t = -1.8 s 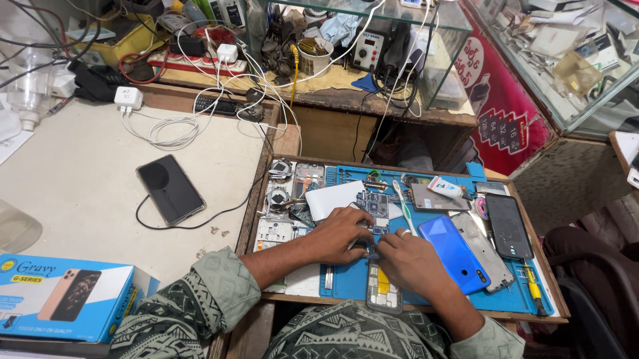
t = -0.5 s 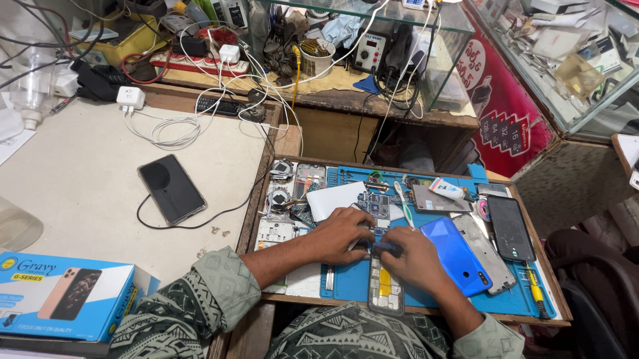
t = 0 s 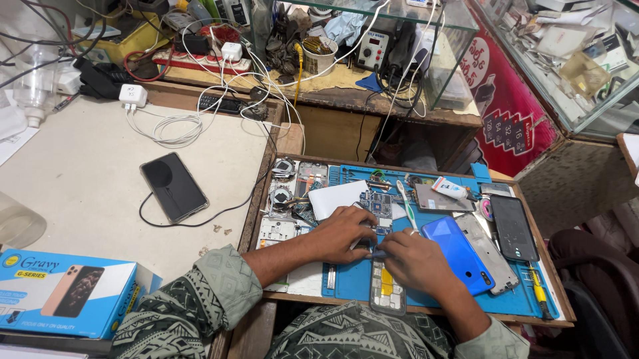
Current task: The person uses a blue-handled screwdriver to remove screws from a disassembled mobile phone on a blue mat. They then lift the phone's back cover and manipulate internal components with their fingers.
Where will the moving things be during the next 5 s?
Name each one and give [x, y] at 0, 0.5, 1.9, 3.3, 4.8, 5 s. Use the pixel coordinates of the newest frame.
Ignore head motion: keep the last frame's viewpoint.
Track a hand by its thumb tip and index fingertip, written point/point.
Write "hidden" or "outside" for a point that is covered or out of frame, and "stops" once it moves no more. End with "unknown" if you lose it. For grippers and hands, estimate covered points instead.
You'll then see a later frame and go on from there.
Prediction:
blue-handled screwdriver: [380, 254] [379, 256] [380, 255] [386, 253] [408, 256] [406, 242]
left hand: [367, 258]/[373, 244] [366, 258]/[372, 243] [365, 257]/[370, 244] [367, 257]/[377, 240] [366, 275]/[378, 257] [373, 251]/[379, 239]
right hand: [388, 261]/[384, 248] [385, 265]/[381, 248] [385, 264]/[380, 246] [391, 261]/[386, 245] [408, 259]/[405, 248] [400, 242]/[399, 234]

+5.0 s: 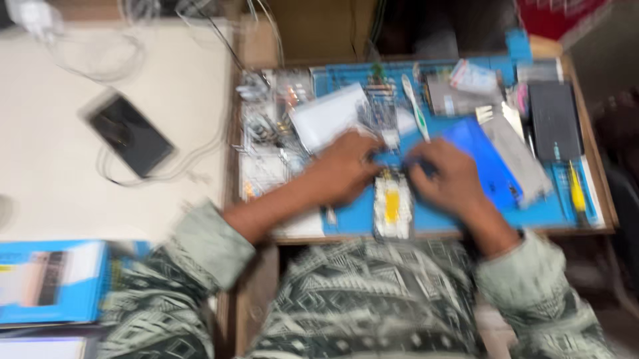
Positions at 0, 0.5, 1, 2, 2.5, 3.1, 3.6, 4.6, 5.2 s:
disassembled phone with yellow sticker: [392, 204] [393, 208] [397, 209] [392, 215] [391, 211] [395, 178] [395, 184] [395, 197] [390, 199]
blue-handled screwdriver: [419, 164] [413, 170] [417, 169] [417, 177] [409, 179] hidden hidden hidden hidden
left hand: [380, 177]/[387, 163] [375, 181]/[384, 168] [374, 187]/[387, 173] [387, 177]/[382, 176] [385, 174]/[378, 175] [377, 150]/[372, 156] [377, 165]/[365, 171] [370, 220]/[372, 172] [366, 225]/[375, 173]
right hand: [413, 165]/[412, 156] [410, 178]/[413, 171] [408, 177]/[411, 166] [407, 179]/[406, 169] [402, 187]/[401, 161] [387, 207]/[406, 149] [393, 214]/[401, 155] [400, 216]/[398, 173] [400, 186]/[399, 170]

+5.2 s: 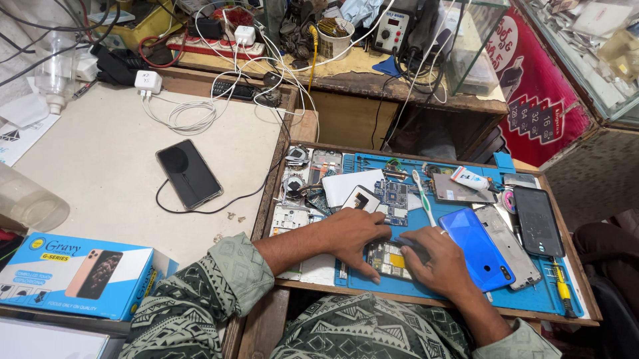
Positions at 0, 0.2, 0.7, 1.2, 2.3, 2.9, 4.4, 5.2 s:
blue-handled screwdriver: hidden hidden hidden [426, 229] [441, 239] [440, 237] [435, 247] [421, 264]
right hand: [404, 249]/[404, 234] [405, 249]/[403, 237] [406, 248]/[402, 237] [421, 233]/[424, 222] [441, 241]/[440, 234] [432, 235]/[439, 235] [424, 239]/[430, 234] [405, 254]/[415, 251]

